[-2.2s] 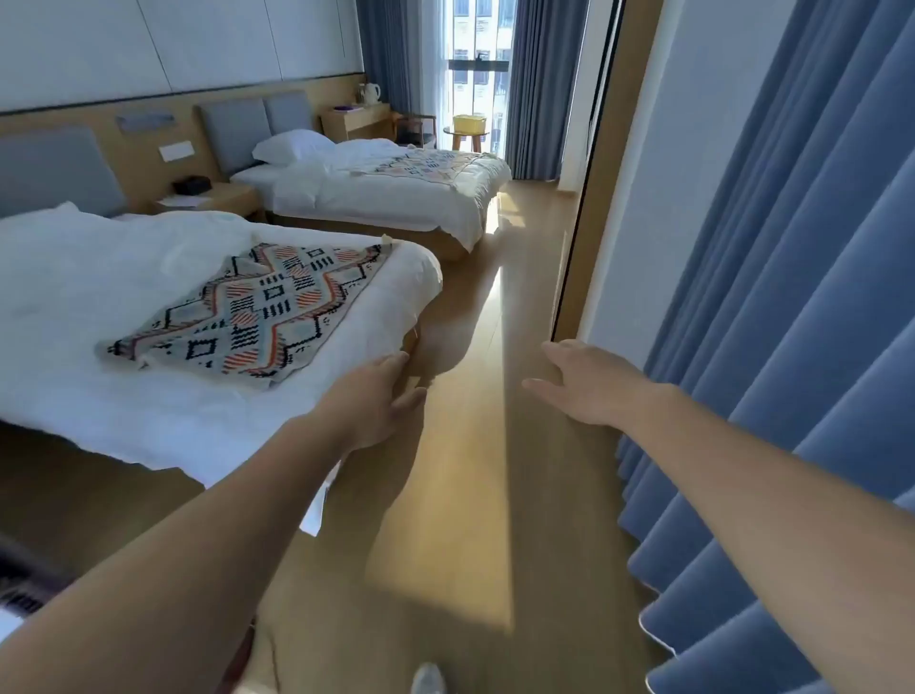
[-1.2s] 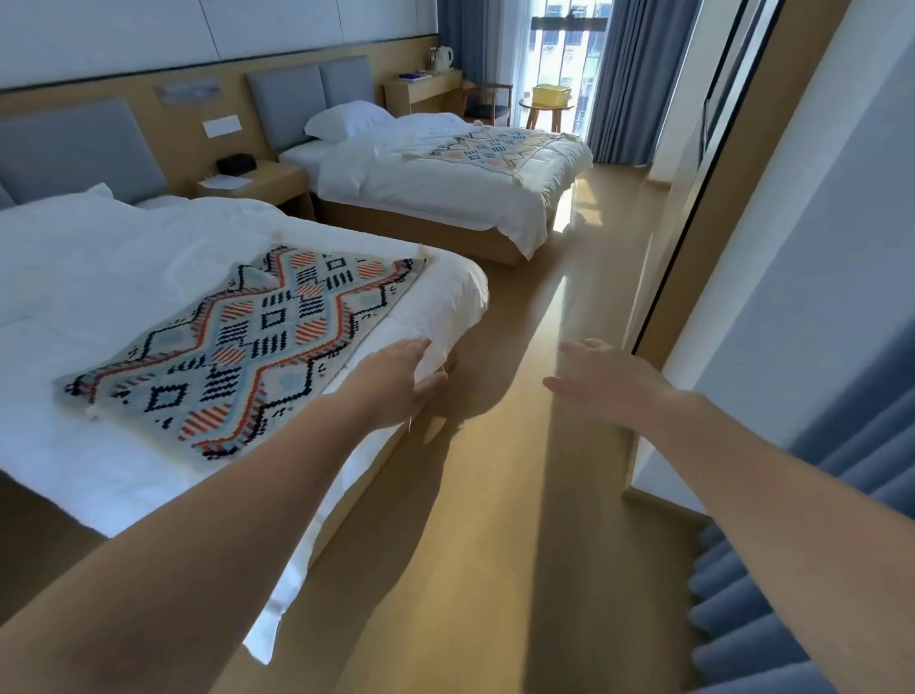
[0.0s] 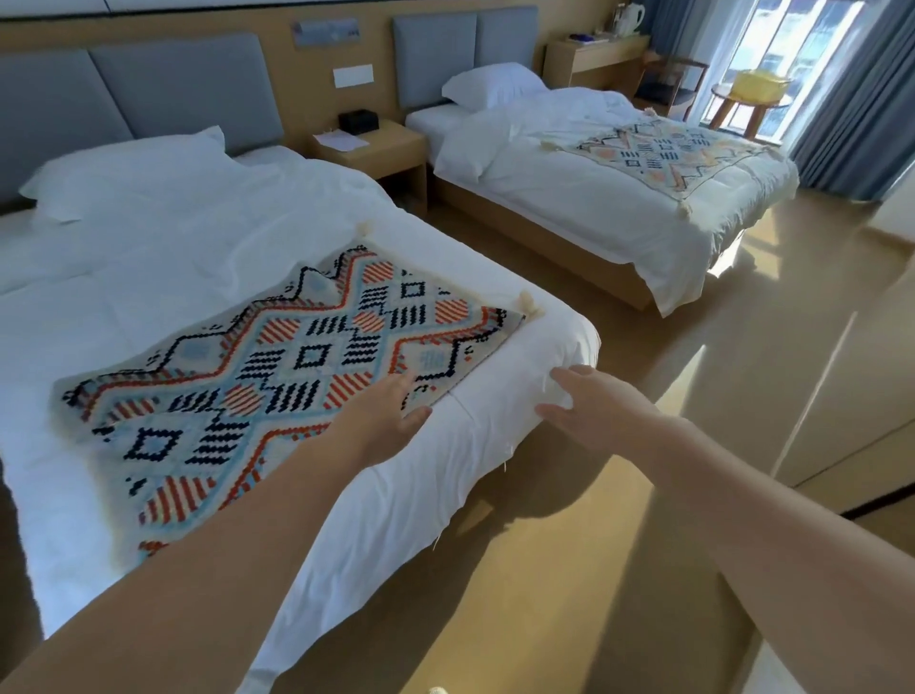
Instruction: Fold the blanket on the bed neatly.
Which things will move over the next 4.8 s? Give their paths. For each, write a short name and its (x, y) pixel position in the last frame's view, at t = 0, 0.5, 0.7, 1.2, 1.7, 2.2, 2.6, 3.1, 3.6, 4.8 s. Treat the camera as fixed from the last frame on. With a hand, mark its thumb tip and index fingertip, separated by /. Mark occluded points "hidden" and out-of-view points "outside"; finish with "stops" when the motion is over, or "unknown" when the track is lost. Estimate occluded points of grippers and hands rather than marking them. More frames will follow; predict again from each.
patterned knit blanket with tassels: (286, 375) (286, 375) (286, 375) (286, 375) (286, 375) (286, 375) (286, 375) (311, 379) (310, 379) (334, 358)
left hand: (429, 406)/(410, 368) (451, 315)/(428, 297) (462, 291)/(436, 276) (431, 254)/(408, 246) (395, 248)/(375, 243) (371, 299)/(350, 296) (368, 318)/(349, 313) (368, 322)/(348, 315) (367, 308)/(347, 303) (389, 282)/(389, 290)
right hand: (537, 404)/(548, 365) (521, 295)/(521, 285) (522, 271)/(522, 266) (480, 239)/(477, 231) (431, 227)/(423, 218) (390, 288)/(379, 276) (353, 274)/(346, 261) (340, 258)/(340, 252) (380, 239)/(380, 242) (469, 237)/(457, 244)

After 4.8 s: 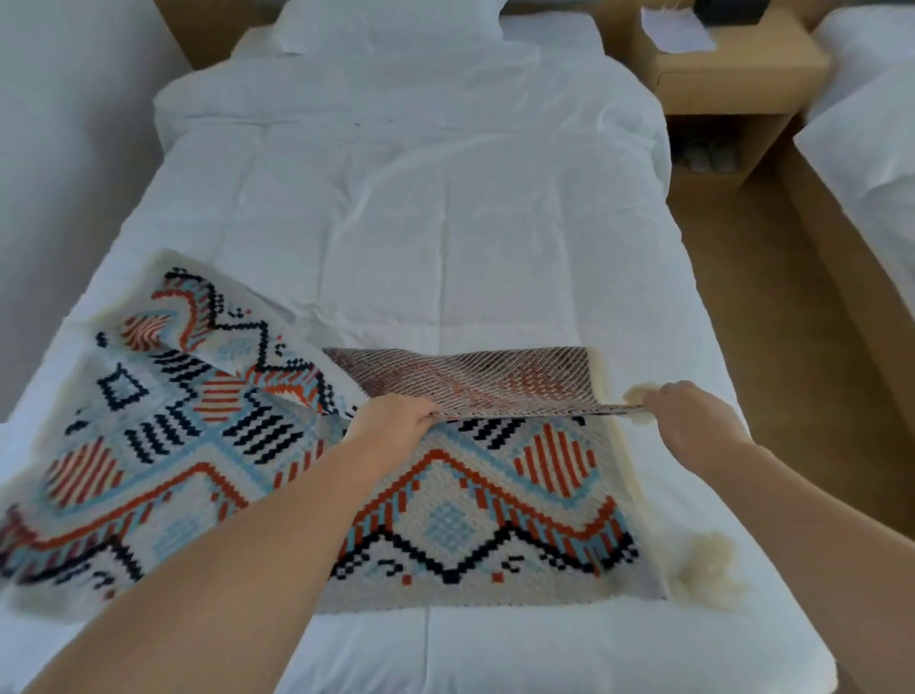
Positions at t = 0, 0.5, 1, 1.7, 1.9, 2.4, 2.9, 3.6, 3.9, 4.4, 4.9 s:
patterned knit blanket with tassels: (332, 429) (353, 473) (347, 484) (358, 470) (358, 470) (358, 470) (358, 470) (328, 474) (307, 487) (312, 499) (324, 464)
left hand: (434, 409)/(435, 414) (444, 542)/(452, 526) (447, 613)/(448, 596) outside/(112, 657) outside outside outside (125, 359)/(148, 339) (134, 326)/(177, 302) (75, 360)/(75, 360) outside
right hand: (676, 407)/(644, 395) (698, 522)/(662, 507) (662, 591)/(649, 596) (417, 561)/(406, 598) (277, 588)/(279, 588) (187, 535)/(187, 544) (190, 406)/(210, 402) (236, 349)/(260, 339) (160, 350)/(169, 349) (161, 406)/(169, 409) (130, 473)/(93, 490)

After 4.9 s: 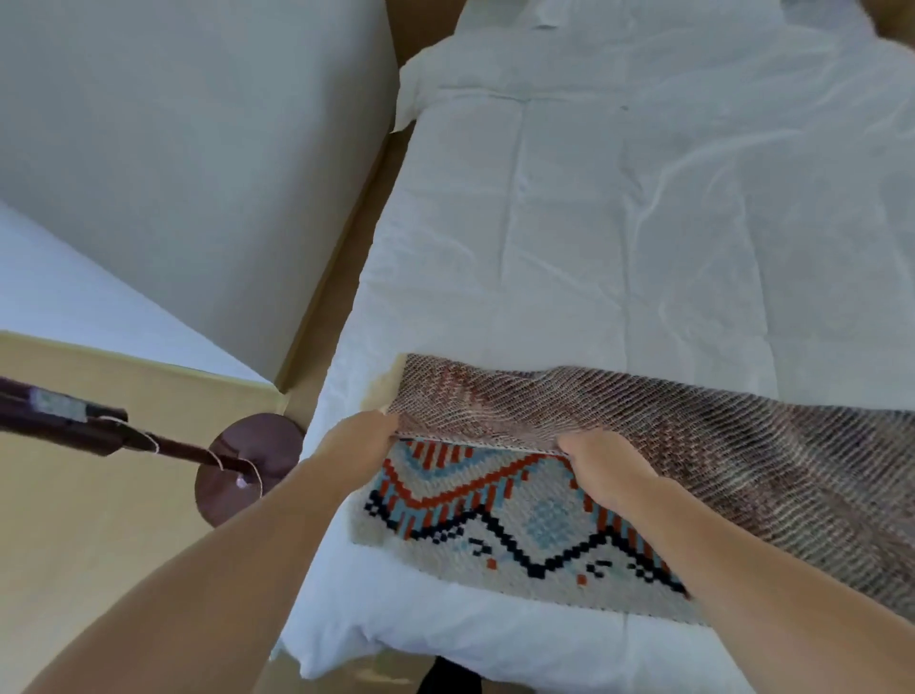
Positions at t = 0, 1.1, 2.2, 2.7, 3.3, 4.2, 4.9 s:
patterned knit blanket with tassels: (672, 465) (619, 478) (607, 486) (607, 486) (607, 486) (607, 486) (634, 511)
left hand: (388, 427)/(388, 438) (379, 489)/(361, 498) (390, 486)/(382, 445) (618, 583)/(610, 518) (685, 632)/(685, 583) outside outside
right hand: (593, 456)/(580, 470) (440, 572)/(452, 521) (427, 445)/(442, 410) (670, 562)/(688, 524) (755, 642)/(741, 604) outside outside

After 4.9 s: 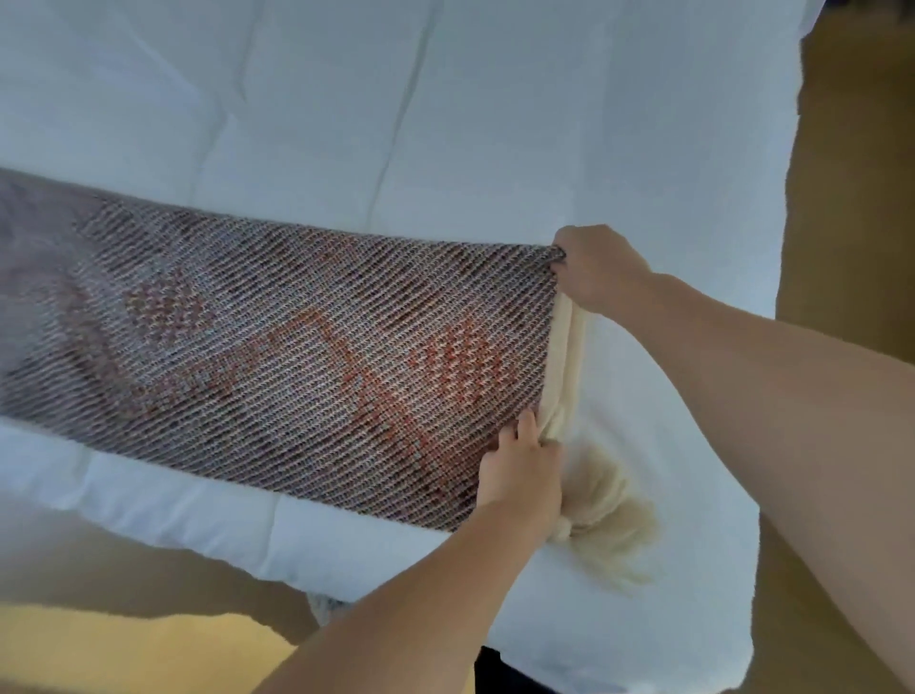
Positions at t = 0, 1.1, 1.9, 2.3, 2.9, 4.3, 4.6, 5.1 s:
patterned knit blanket with tassels: (243, 358) outside outside outside outside outside stops
left hand: (533, 488)/(544, 446) outside outside outside outside (7, 312)/(14, 270) (41, 351)/(49, 303) (103, 394)/(110, 338)
right hand: (561, 252)/(566, 263) outside outside outside outside (109, 287)/(151, 255) (81, 389)/(142, 366) (127, 250)/(150, 239)

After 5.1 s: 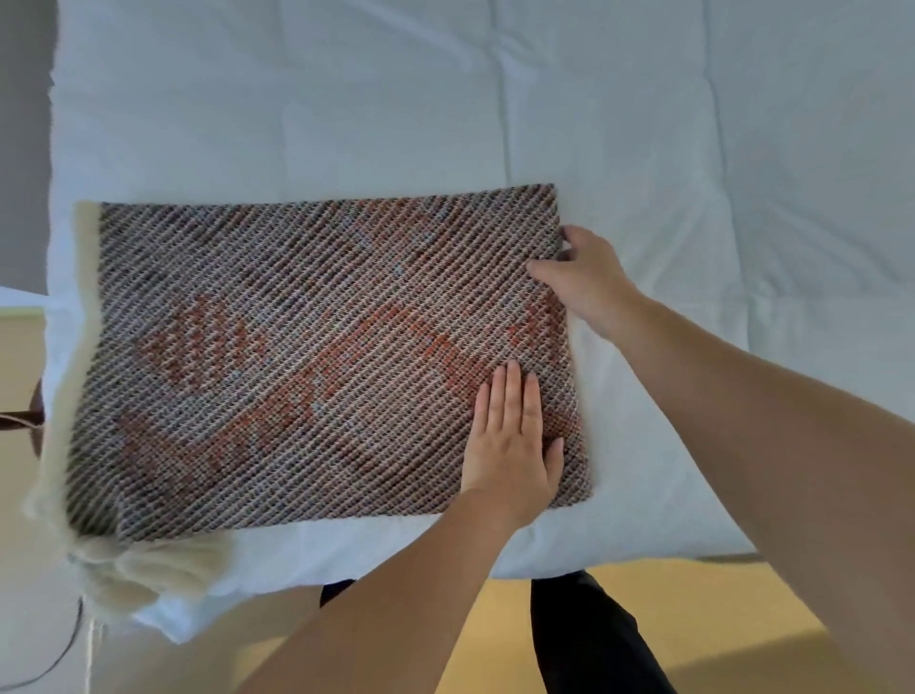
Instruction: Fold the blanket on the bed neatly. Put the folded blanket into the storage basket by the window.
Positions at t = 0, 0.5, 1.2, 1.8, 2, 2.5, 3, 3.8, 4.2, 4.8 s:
patterned knit blanket with tassels: (329, 358) (266, 379) (175, 398) (207, 383) (207, 383) (200, 372) (203, 380) hidden hidden hidden
left hand: (553, 434)/(519, 372) (499, 461)/(377, 371) (19, 467)/(29, 429) (77, 390)/(60, 336) (115, 365)/(85, 315) (124, 362)/(89, 314) (106, 346)/(118, 355) unknown
right hand: (529, 262)/(533, 243) (365, 241)/(366, 233) (26, 251)/(33, 235) (50, 264)/(77, 209) (186, 267)/(223, 208) (225, 426)/(288, 374) (249, 355)/(313, 332) unknown

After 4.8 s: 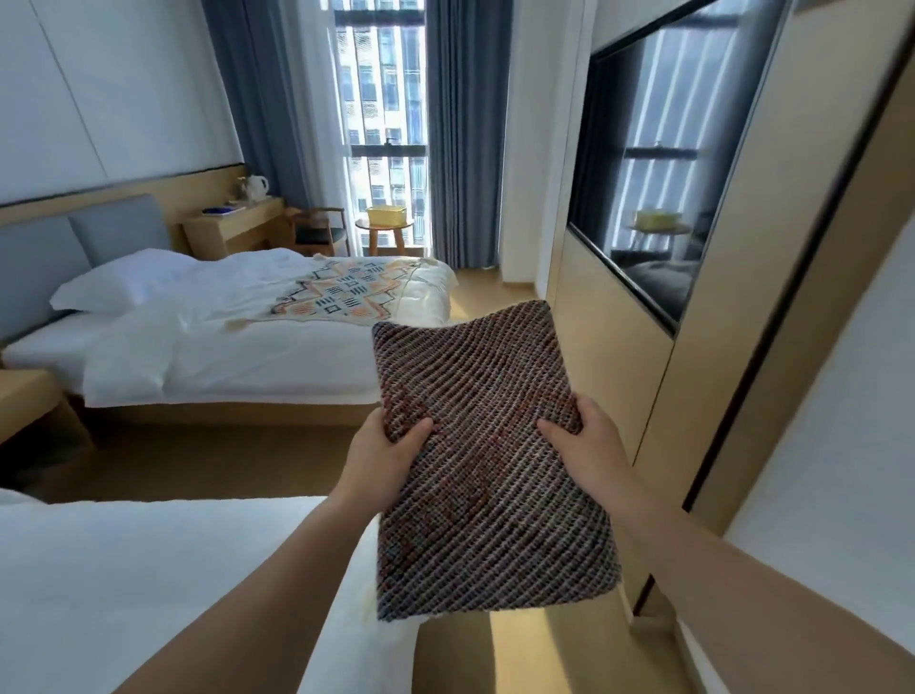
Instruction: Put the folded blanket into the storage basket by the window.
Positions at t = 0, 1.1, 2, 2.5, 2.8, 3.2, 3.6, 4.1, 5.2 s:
patterned knit blanket with tassels: (486, 465) (549, 332) (519, 276) (510, 254) (516, 237) (512, 235) (497, 218) (495, 213) (475, 194)
left hand: (430, 420)/(418, 409) (521, 295)/(510, 298) (498, 254)/(491, 256) (496, 233)/(489, 234) (500, 224)/(494, 221) (495, 222)/(491, 220) (482, 208)/(479, 204) (482, 203)/(481, 200) (465, 184)/(462, 185)
right hand: (537, 417)/(548, 395) (583, 302)/(586, 297) (541, 255)/(544, 252) (528, 239)/(531, 237) (530, 222)/(532, 220) (525, 219)/(527, 219) (509, 205)/(511, 203) (505, 201)/(506, 199) (486, 186)/(485, 183)

